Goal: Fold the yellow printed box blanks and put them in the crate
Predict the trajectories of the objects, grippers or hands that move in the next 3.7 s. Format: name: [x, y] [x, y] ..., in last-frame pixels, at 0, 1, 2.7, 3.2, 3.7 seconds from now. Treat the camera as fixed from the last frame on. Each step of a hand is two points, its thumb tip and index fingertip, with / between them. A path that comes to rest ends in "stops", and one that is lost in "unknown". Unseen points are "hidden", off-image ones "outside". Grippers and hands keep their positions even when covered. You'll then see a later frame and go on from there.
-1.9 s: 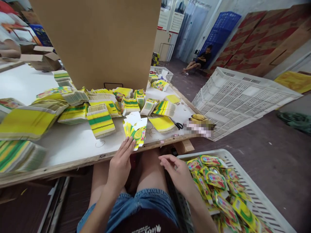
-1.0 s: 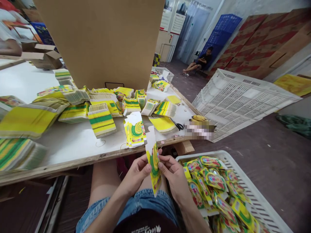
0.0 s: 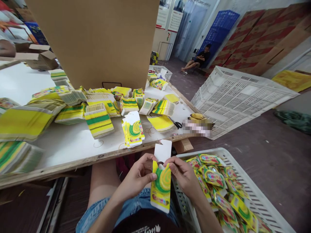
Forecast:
white plastic crate of folded boxes: [227, 193] [227, 193] [235, 218] outside outside
left hand: [160, 177]/[157, 164] [161, 172]/[163, 159] unknown
right hand: [168, 163]/[163, 167] [173, 158]/[171, 153] [239, 179]/[240, 174] outside [285, 228]/[291, 227]

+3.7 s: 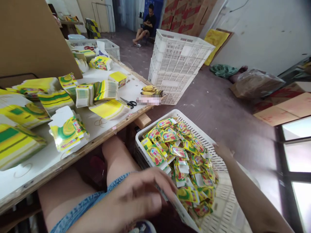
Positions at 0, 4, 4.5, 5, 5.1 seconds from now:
white plastic crate of folded boxes: [187, 168] [181, 155] [177, 153] [179, 142] [179, 142]
left hand: [151, 187]/[157, 184] [154, 142]/[152, 138] [152, 134]/[151, 130] [100, 141]/[92, 125] [90, 144]/[78, 127]

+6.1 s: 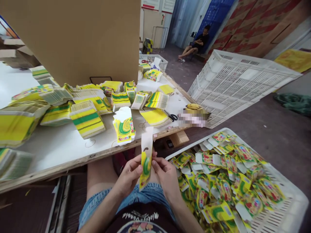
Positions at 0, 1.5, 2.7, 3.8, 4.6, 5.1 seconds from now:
yellow printed box blank: [146, 161] [154, 176] hidden hidden hidden hidden
yellow printed box blank: [125, 126] [125, 126] [122, 127] [149, 162] [154, 167] [156, 175]
left hand: [143, 167]/[152, 156] [154, 169]/[154, 156] [124, 143]/[128, 134] [146, 161]/[155, 151] [154, 170]/[152, 149] [157, 172]/[157, 155]
right hand: [151, 161]/[148, 160] [156, 164]/[156, 157] [163, 162]/[162, 158] [154, 160]/[155, 158] [162, 162]/[160, 153] [165, 158]/[159, 155]

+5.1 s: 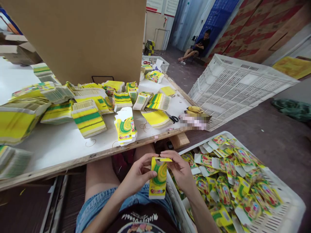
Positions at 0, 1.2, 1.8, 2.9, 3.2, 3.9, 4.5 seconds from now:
yellow printed box blank: [158, 177] [209, 179] stops
yellow printed box blank: [125, 126] [125, 127] [140, 136] [145, 157] [151, 160] [154, 169] [156, 174]
left hand: [159, 174]/[159, 156] [124, 144]/[128, 136] [135, 161]/[142, 155] [145, 156]/[146, 151] [149, 163]/[145, 145] [152, 166]/[153, 152] [157, 171]/[156, 156]
right hand: [167, 160]/[162, 156] [161, 159]/[160, 157] [146, 145]/[143, 146] [151, 163]/[151, 166] [155, 163]/[158, 146] [161, 161]/[157, 154] [160, 158]/[156, 154]

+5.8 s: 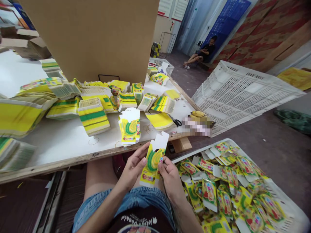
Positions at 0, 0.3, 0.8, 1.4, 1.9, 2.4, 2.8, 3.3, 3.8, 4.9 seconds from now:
yellow printed box blank: [154, 162] [152, 169] [152, 165] [159, 173] [160, 181] [158, 173] [159, 176] hidden hidden hidden
yellow printed box blank: [130, 127] [130, 127] [130, 127] [130, 127] [130, 127] [130, 127] [130, 127] [130, 128] [165, 151] [157, 167]
left hand: [147, 159]/[150, 144] [150, 168]/[158, 155] [152, 158]/[156, 156] [159, 177]/[155, 161] [160, 176]/[157, 157] [158, 170]/[156, 159] [160, 172]/[156, 160] [128, 144]/[133, 135] [152, 174]/[156, 158] [156, 169]/[153, 149]
right hand: [159, 161]/[156, 158] [156, 162]/[152, 160] [155, 164]/[153, 165] [166, 166]/[164, 158] [168, 162]/[166, 163] [162, 166]/[161, 155] [164, 161]/[162, 157] [175, 161]/[174, 157] [168, 157]/[167, 155] [163, 167]/[166, 151]

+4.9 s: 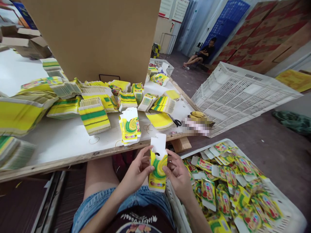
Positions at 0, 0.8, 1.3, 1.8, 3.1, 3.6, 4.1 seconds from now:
yellow printed box blank: [158, 166] [160, 175] [159, 175] [160, 179] [188, 173] stops
yellow printed box blank: [130, 126] [130, 126] [130, 126] [130, 126] [155, 164] [156, 162] [154, 162]
left hand: [156, 167]/[153, 148] [159, 172]/[162, 157] [160, 172]/[161, 156] [161, 175]/[161, 159] [149, 158]/[160, 154] [155, 163]/[161, 154] [150, 155]/[158, 153]
right hand: [164, 165]/[166, 150] [163, 169]/[163, 159] [161, 168]/[163, 158] [165, 163]/[161, 160] [159, 165]/[161, 162] [157, 166]/[158, 158] [160, 162]/[160, 165]

